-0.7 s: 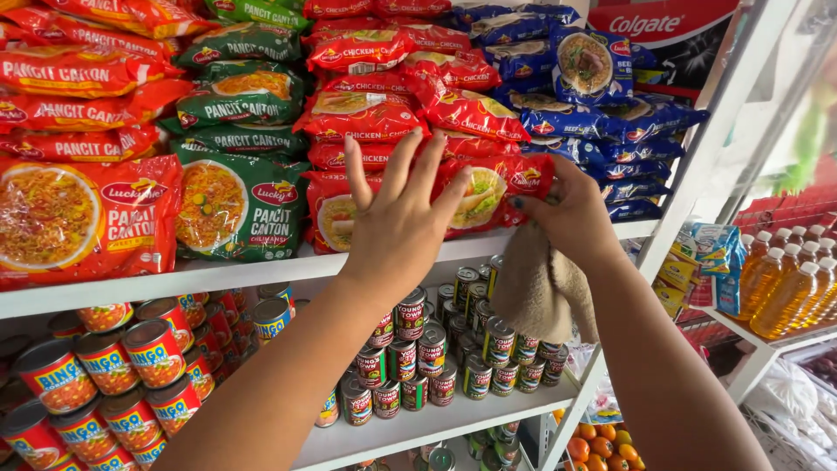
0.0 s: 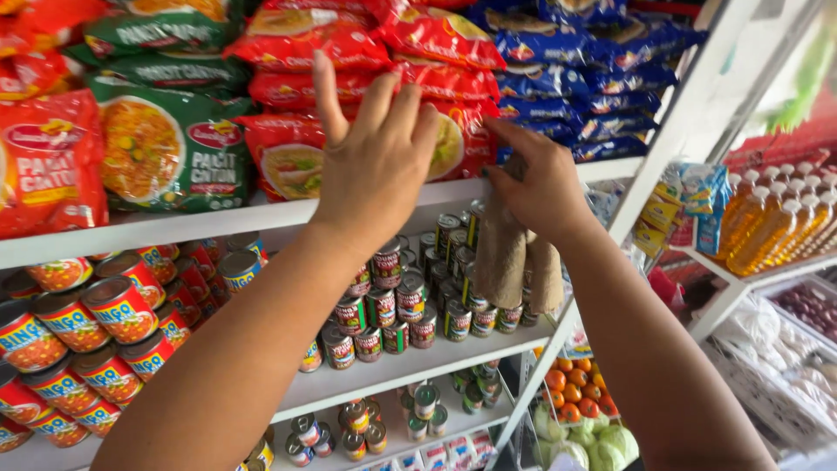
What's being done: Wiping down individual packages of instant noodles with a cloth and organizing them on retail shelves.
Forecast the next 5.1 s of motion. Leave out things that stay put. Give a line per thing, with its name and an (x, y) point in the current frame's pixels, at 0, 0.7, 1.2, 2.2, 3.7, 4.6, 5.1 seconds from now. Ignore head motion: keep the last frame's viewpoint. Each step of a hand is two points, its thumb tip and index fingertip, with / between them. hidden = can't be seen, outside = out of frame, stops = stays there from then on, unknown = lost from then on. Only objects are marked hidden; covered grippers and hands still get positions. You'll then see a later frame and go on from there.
tan cleaning cloth: (517, 255) (491, 277) (487, 255) outside outside outside outside
red chicken noodle packet: (452, 140) (430, 145) (438, 132) stops
left hand: (423, 129)/(424, 113) (351, 164)/(353, 120) (349, 178)/(360, 117) outside outside outside outside
right hand: (497, 178)/(495, 119) (468, 179)/(444, 119) (503, 219)/(486, 166) outside outside outside outside

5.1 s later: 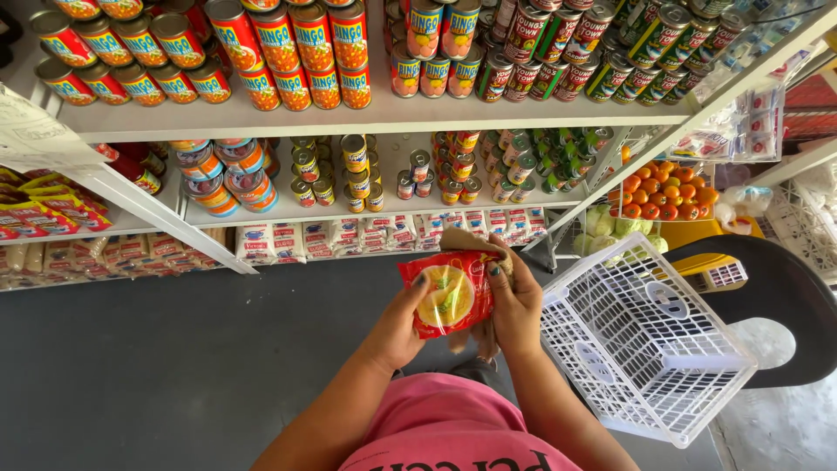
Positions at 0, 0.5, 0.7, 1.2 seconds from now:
tan cleaning cloth: (476, 262) (449, 247) (494, 248) (529, 209)
red chicken noodle packet: (449, 293) (423, 301) (412, 304) (468, 251)
left hand: (423, 281)/(444, 266) (455, 280)/(412, 265) (407, 286)/(425, 257) (455, 246)/(457, 217)
right hand: (483, 263)/(488, 239) (447, 323)/(443, 270) (431, 304)/(432, 253) (542, 245)/(550, 225)

